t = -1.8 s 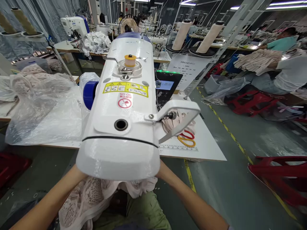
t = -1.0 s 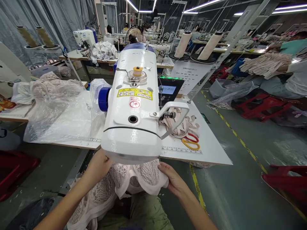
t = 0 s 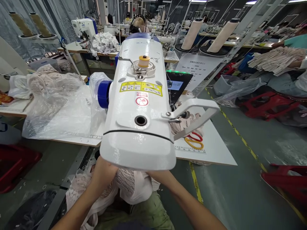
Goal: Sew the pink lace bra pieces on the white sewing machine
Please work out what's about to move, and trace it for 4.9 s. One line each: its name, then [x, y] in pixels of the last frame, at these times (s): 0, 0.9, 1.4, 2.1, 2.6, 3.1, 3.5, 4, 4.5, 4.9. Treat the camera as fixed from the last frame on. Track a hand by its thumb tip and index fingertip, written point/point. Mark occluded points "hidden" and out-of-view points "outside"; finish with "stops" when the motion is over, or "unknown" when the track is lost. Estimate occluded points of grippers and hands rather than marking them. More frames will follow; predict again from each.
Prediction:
pink lace bra: [133, 185] [135, 181] [134, 176] [139, 176] [143, 173] stops
pink lace bra: [86, 195] [86, 195] [86, 195] [89, 199] [79, 211] outside outside hidden [131, 190] [134, 200]
left hand: [122, 157]/[124, 162] [119, 185]/[115, 170] [128, 188]/[125, 172] [108, 188]/[107, 180] [83, 214]/[78, 229] [124, 207]/[121, 214] [150, 204]/[144, 213] [122, 160]/[122, 166] [121, 159]/[117, 169] [118, 158]/[117, 163]

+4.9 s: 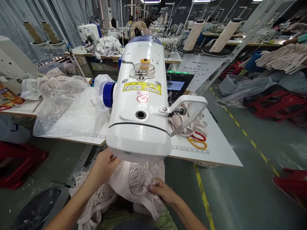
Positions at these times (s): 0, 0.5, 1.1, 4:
pink lace bra: [136, 183] [147, 185] [148, 212] [141, 183]
left hand: [121, 155]/[120, 160] [127, 171]/[129, 163] [143, 195]/[137, 205] [117, 162]/[112, 168]
right hand: [149, 187]/[147, 193] [167, 191]/[166, 203] [152, 200]/[149, 196] [163, 168]/[160, 166]

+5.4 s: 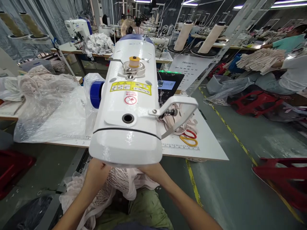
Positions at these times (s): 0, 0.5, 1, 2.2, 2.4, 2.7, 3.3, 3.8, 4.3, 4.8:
pink lace bra: [127, 180] [130, 177] [133, 179] [142, 176] [142, 176] [142, 176] hidden hidden hidden hidden
pink lace bra: [82, 199] [82, 199] [82, 199] outside outside outside [135, 193] [134, 188] [134, 188] [143, 191]
left hand: [112, 158]/[114, 157] [128, 197]/[116, 176] [114, 182]/[113, 167] outside [103, 218]/[103, 222] [127, 205]/[123, 217] [124, 167]/[115, 179] [119, 158]/[122, 163] [114, 161]/[106, 173] [118, 172]/[119, 167]
right hand: [132, 161]/[137, 167] [141, 164]/[149, 172] [155, 167]/[159, 176] outside/[109, 212] unknown

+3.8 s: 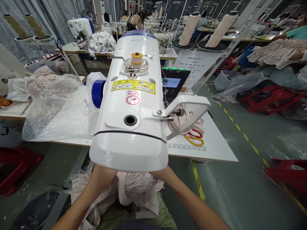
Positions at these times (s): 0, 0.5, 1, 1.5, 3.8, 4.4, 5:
pink lace bra: [137, 190] [136, 190] [146, 194] [152, 222] [139, 179] [137, 205] [131, 185]
left hand: [121, 158]/[125, 164] [116, 161]/[109, 173] [121, 172]/[122, 168] [147, 204]/[136, 211] [110, 159]/[111, 155] [127, 175]/[121, 186] [120, 156]/[124, 153]
right hand: [135, 161]/[137, 164] [143, 192]/[140, 192] [160, 189]/[162, 200] [151, 205]/[144, 203] [162, 157]/[158, 155] [135, 177]/[140, 186] [135, 165]/[140, 167]

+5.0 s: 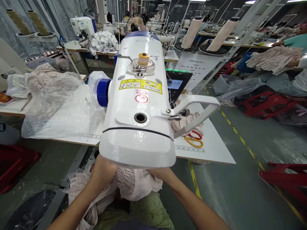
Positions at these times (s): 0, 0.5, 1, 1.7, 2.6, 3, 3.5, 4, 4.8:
pink lace bra: [136, 183] [142, 183] [139, 183] [139, 181] [148, 174] [148, 174] hidden hidden hidden
pink lace bra: [86, 197] [86, 197] [86, 197] [91, 201] outside outside [147, 194] [141, 184] [151, 195]
left hand: [122, 155]/[125, 152] [113, 172]/[109, 159] [128, 190]/[127, 173] [88, 187]/[82, 190] [122, 201]/[122, 207] [145, 202]/[140, 208] [127, 165]/[118, 175] [125, 158]/[124, 164] [118, 159]/[115, 166]
right hand: [137, 164]/[141, 166] [141, 161]/[145, 168] [147, 167]/[149, 173] [151, 177]/[149, 174] unknown

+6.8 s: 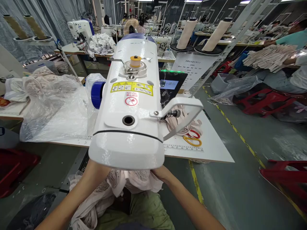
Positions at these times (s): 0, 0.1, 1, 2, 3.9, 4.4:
pink lace bra: [132, 180] [132, 180] [142, 216] [132, 183] [148, 175] [148, 175]
pink lace bra: [86, 206] [86, 206] [86, 206] [86, 206] [89, 196] [142, 220]
right hand: [144, 162]/[139, 151] [147, 161]/[139, 153] [141, 212]/[141, 218] [133, 163]/[137, 168] unknown

